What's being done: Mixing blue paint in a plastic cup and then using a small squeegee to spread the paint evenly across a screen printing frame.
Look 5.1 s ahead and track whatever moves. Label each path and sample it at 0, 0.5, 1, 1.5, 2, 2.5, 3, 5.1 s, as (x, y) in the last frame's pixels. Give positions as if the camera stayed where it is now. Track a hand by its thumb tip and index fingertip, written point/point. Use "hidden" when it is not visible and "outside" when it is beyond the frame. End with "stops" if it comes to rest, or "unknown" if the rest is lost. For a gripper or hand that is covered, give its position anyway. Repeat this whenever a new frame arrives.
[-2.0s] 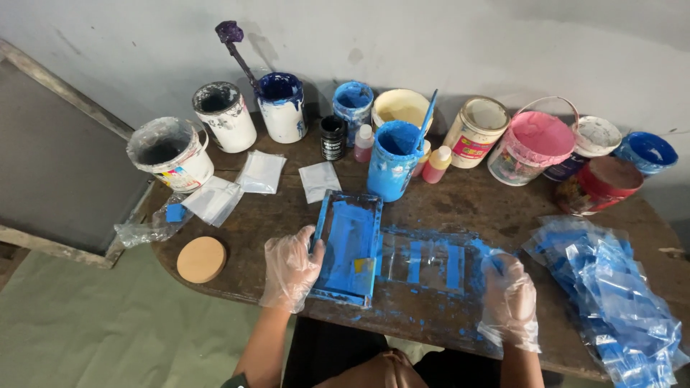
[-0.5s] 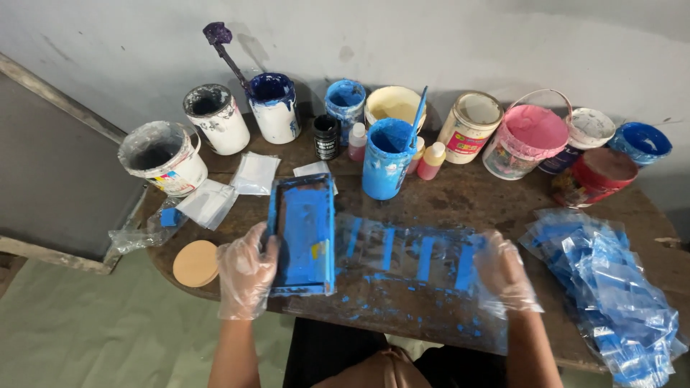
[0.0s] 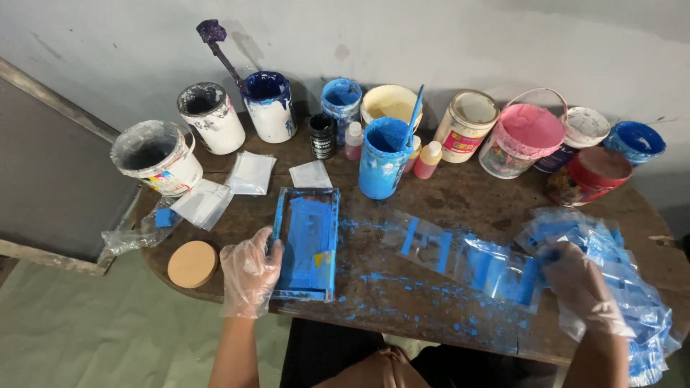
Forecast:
plastic strip printed with blue bars: (466, 262) (479, 267) (515, 281) (495, 271) (475, 265) (468, 264) (475, 268) hidden
left hand: (275, 241)/(269, 231) (265, 247)/(260, 236) (275, 244)/(270, 235) (275, 245)/(271, 237) (283, 247)/(273, 236) (252, 246)/(243, 229) (289, 259)/(286, 243) (273, 226)/(267, 220)
right hand: (551, 263)/(534, 267) (568, 284)/(550, 275) (611, 290)/(602, 285) (555, 250)/(550, 235) (476, 234)/(471, 221) (465, 228)/(463, 218) (535, 252)/(534, 248) (668, 278)/(680, 292)

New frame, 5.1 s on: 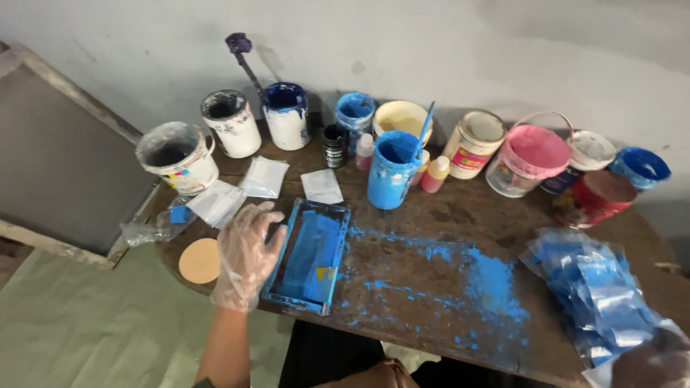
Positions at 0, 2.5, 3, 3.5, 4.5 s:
stack of folded clear plastic strips: (217, 203) (259, 212) (258, 214) (267, 225) (252, 214)
left hand: (283, 226)/(278, 219) (235, 198)/(237, 203) (231, 173)/(224, 175) (259, 253)/(263, 213) (130, 114)/(110, 109)

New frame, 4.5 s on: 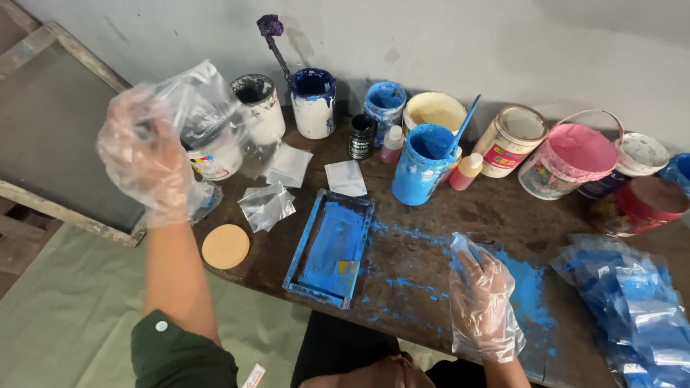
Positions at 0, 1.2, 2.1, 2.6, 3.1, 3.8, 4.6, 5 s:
long clear plastic strip: (207, 113) (470, 298) hidden hidden (535, 294) (509, 302) (516, 269) (461, 262)
left hand: (154, 104)/(134, 98) (397, 245)/(377, 254) (282, 153)/(271, 149) (281, 168)/(268, 142) (442, 294)/(434, 233) (424, 247)/(420, 250) (391, 224)/(383, 220) (379, 236)/(378, 231)
right hand: (458, 271)/(457, 247) (450, 284)/(450, 272) unknown

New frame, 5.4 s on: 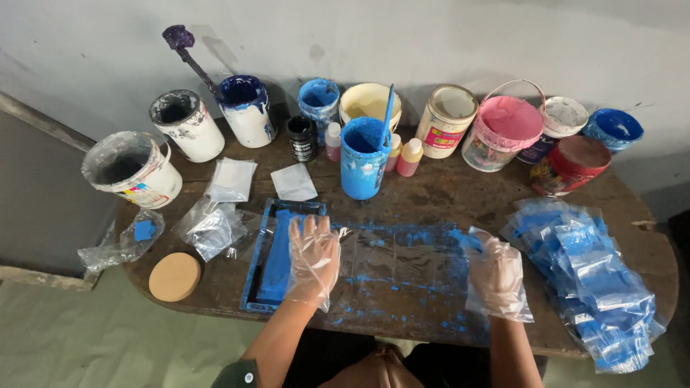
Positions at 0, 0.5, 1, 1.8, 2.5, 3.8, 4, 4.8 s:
small blue screen printing frame: (281, 258) (281, 258) (281, 258) (281, 258) (281, 258) (276, 255) (271, 253) (323, 260)
long clear plastic strip: (383, 254) (351, 255) stops
left hand: (334, 241)/(330, 239) (333, 242)/(328, 247) (343, 251)/(332, 222) (412, 275)/(389, 235) (417, 280)/(399, 237) (244, 259)/(225, 240) (237, 259)/(215, 240) (290, 264)/(265, 239)
right hand: (469, 246)/(472, 238) (497, 258)/(504, 240) (517, 249)/(534, 224) (444, 253)/(443, 218) (449, 261)/(448, 223) (433, 263)/(443, 225) (435, 259)/(443, 225) (386, 267)/(392, 231)

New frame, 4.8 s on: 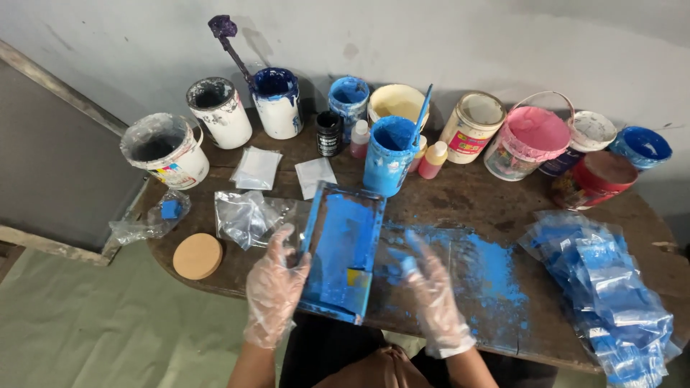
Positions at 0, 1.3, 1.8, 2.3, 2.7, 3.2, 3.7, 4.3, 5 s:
small blue screen printing frame: (342, 251) (473, 242) (582, 267) (500, 268) (477, 266) stops
small yellow squeegee with blue paint: (357, 281) (357, 281) (357, 281) (357, 281) (357, 281) (357, 281) (357, 281) (357, 281) (504, 292)
left hand: (309, 252)/(287, 227) (321, 254)/(319, 236) (362, 264)/(367, 250) (425, 310)/(423, 262) (445, 322)/(437, 279) (451, 326)/(440, 284) (450, 324)/(439, 286) (449, 323)/(438, 282) (455, 322)/(451, 282)
right hand: (406, 262)/(412, 228) (497, 264)/(518, 243) (592, 297)/(619, 280) (528, 283)/(541, 258) (509, 279)/(508, 260) (507, 290)/(513, 263) (504, 289)/(512, 265) (506, 286)/(515, 262) (511, 283)/(498, 290)

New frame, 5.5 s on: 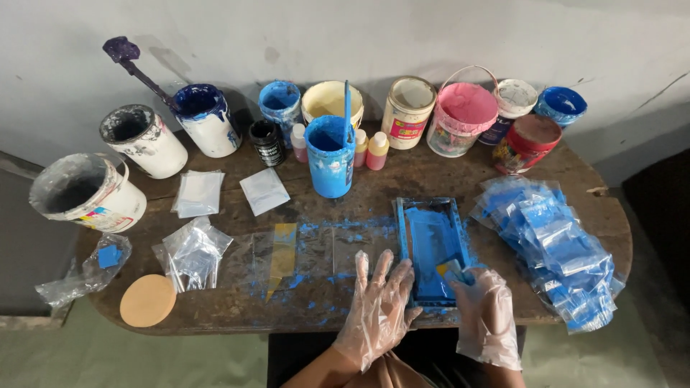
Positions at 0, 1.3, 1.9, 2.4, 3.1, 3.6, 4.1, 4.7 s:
small yellow squeegee with blue paint: (452, 272) (417, 217) (421, 226) (424, 238) (427, 265) (432, 282) (459, 254) (457, 240)
right hand: (451, 279)/(461, 277) (439, 228)/(433, 217) (445, 240)/(447, 236) (448, 253)/(442, 245) (448, 275)/(450, 287) (471, 296)/(449, 287) (494, 268)/(453, 267) (465, 245)/(464, 251)

